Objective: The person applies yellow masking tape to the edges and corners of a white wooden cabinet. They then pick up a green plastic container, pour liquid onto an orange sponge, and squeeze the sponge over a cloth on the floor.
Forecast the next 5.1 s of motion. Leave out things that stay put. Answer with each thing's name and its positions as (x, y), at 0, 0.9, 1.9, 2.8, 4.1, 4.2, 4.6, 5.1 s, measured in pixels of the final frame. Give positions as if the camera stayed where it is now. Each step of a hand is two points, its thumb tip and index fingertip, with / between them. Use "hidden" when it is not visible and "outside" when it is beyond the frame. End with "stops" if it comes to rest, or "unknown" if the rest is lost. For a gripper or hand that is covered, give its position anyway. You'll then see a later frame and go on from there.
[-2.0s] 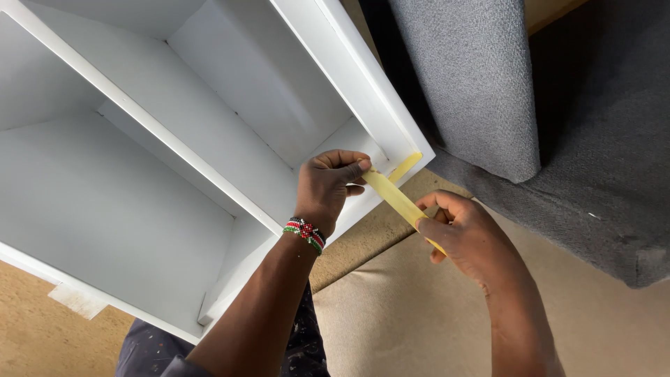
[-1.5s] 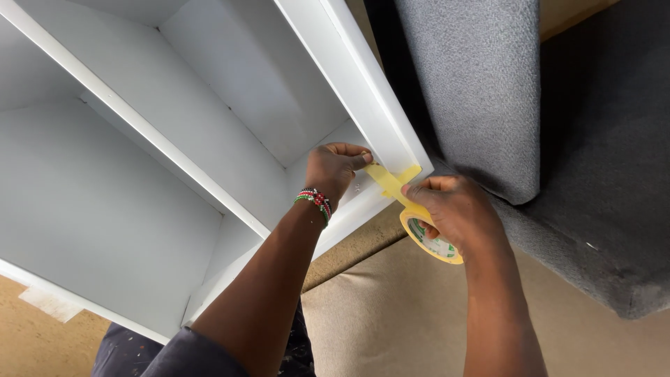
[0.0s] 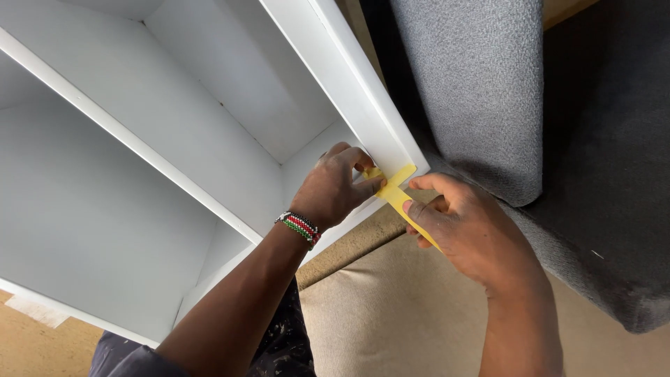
yellow masking tape roll: (427, 231) (406, 238) (390, 208) (377, 236) (408, 232) (412, 237) (406, 256) (111, 376)
left hand: (382, 181)/(371, 173) (386, 179)/(361, 169) (391, 178)/(357, 165) (388, 190)/(376, 179) (393, 196)/(395, 175) (389, 181)/(391, 167) (382, 202)/(379, 171) outside/(107, 342)
right hand: (406, 205)/(402, 193) (398, 208)/(404, 202) (381, 187)/(385, 189) (369, 206)/(380, 234) (410, 229)/(425, 211) (417, 238)/(434, 217) (414, 255)/(431, 239) outside/(159, 327)

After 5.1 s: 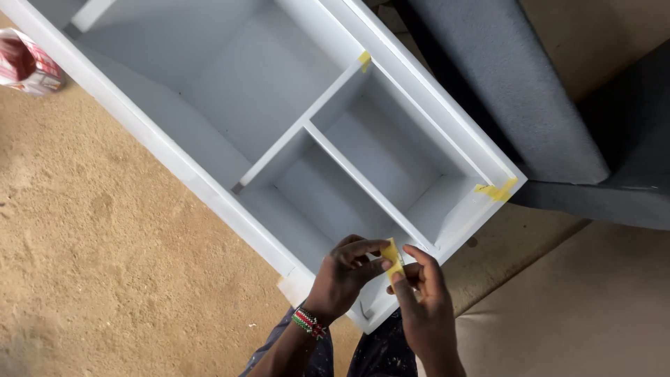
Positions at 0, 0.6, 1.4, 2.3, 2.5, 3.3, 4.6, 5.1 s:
yellow masking tape roll: (394, 262) (361, 335) (117, 246) outside outside outside outside outside
left hand: (390, 263)/(391, 244) (336, 309)/(346, 311) (68, 280)/(84, 243) outside outside outside outside outside
right hand: (398, 275)/(404, 248) (362, 327)/(373, 305) (118, 283)/(154, 243) outside outside outside outside outside

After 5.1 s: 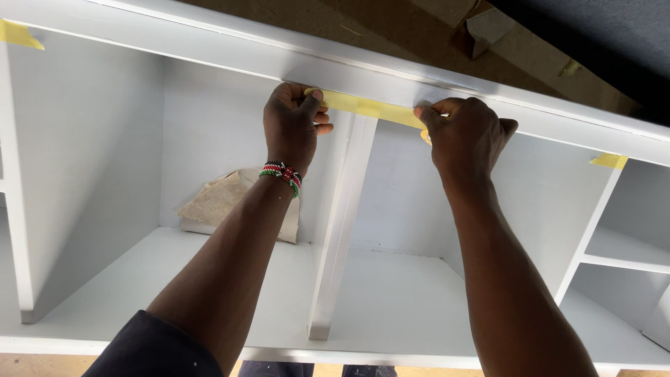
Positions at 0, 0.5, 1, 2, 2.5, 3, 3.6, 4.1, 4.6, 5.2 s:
yellow masking tape roll: (429, 133) hidden hidden hidden (394, 142) (378, 175) (405, 188) (334, 319) outside outside
left hand: (316, 92)/(318, 94) (315, 96)/(318, 98) (328, 99)/(329, 104) (385, 116)/(361, 116) (380, 117)/(359, 119) (372, 115)/(357, 115) (364, 141)/(334, 126) (295, 345)/(296, 334) outside outside
right hand: (421, 108)/(426, 114) (425, 111)/(429, 115) (409, 117)/(417, 125) (384, 119)/(382, 124) (382, 116)/(381, 115) (377, 153)/(379, 158) (405, 191)/(404, 175) (322, 347)/(310, 322) outside outside

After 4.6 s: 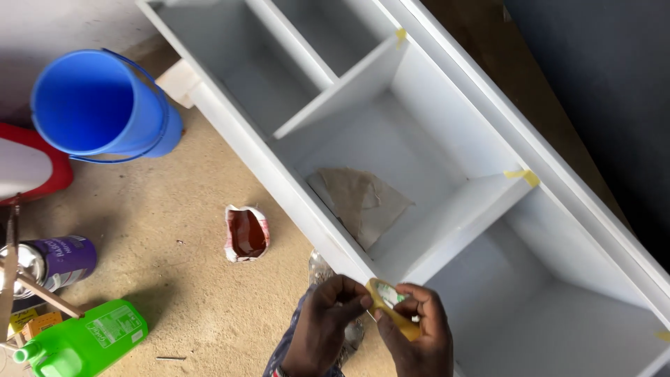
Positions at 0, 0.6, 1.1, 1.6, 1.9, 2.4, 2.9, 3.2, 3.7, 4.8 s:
yellow masking tape roll: (395, 309) (273, 324) (193, 259) (144, 237) (134, 226) stops
left hand: (372, 297)/(364, 301) (202, 303)/(219, 294) (117, 276)/(134, 271) (111, 288)/(126, 285) (107, 307)/(120, 303) outside/(100, 353) outside outside outside outside
right hand: (379, 316)/(397, 290) (252, 324)/(266, 333) (184, 266)/(195, 265) (133, 261)/(134, 243) (117, 291)/(129, 290) (116, 349)/(121, 341) outside outside outside outside

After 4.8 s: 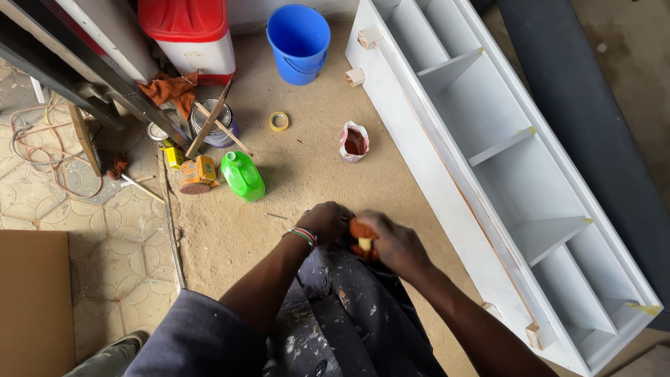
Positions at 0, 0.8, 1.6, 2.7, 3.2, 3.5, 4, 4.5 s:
round orange sponge pad: (363, 237) (338, 194) (354, 232) (330, 210) (309, 203) (293, 193) (270, 168) (283, 161)
left hand: (353, 226)/(351, 224) (334, 185)/(335, 183) (367, 224)/(364, 219) (307, 175)/(337, 187) (270, 172)/(310, 187) (247, 179)/(288, 182) (241, 168)/(268, 162) (263, 160)/(279, 161)
right hand: (366, 235)/(358, 218) (370, 242)/(359, 236) (362, 245)/(347, 229) (350, 201)/(348, 187) (306, 178)/(299, 156) (287, 139)/(304, 163) (287, 153)/(285, 146) (280, 165)/(279, 158)

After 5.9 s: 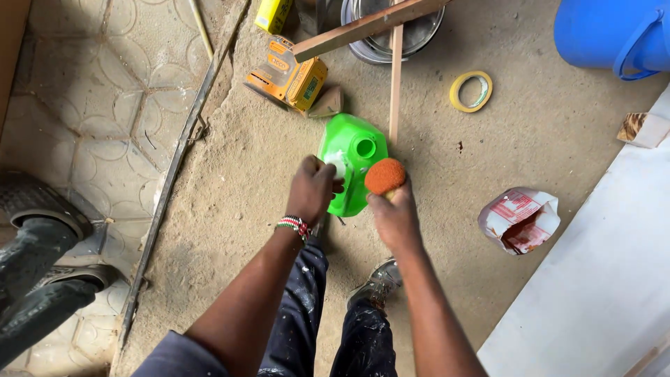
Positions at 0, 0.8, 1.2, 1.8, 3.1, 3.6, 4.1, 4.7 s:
round orange sponge pad: (385, 178) (387, 157) (362, 200) (356, 215) (416, 201) (428, 211) (424, 214) (377, 206)
green plastic jug: (351, 162) (320, 186) (286, 271) (291, 275) (330, 203) (356, 179) (348, 171) (343, 166)
white jug cap: (335, 168) (352, 171) (346, 181) (352, 191) (387, 201) (369, 193) (352, 185) (369, 175)
left hand: (334, 168)/(330, 175) (351, 170)/(352, 183) (342, 198)/(341, 194) (358, 206)/(354, 215) (388, 210)/(376, 213) (367, 192)/(364, 206) (351, 185)/(345, 196) (367, 173)/(355, 173)
right hand: (364, 189)/(381, 166) (396, 161)/(385, 144) (362, 194)/(351, 184) (356, 209)/(353, 206) (400, 209)/(408, 184) (453, 189)/(429, 203) (462, 196)/(418, 200) (382, 172)/(370, 192)

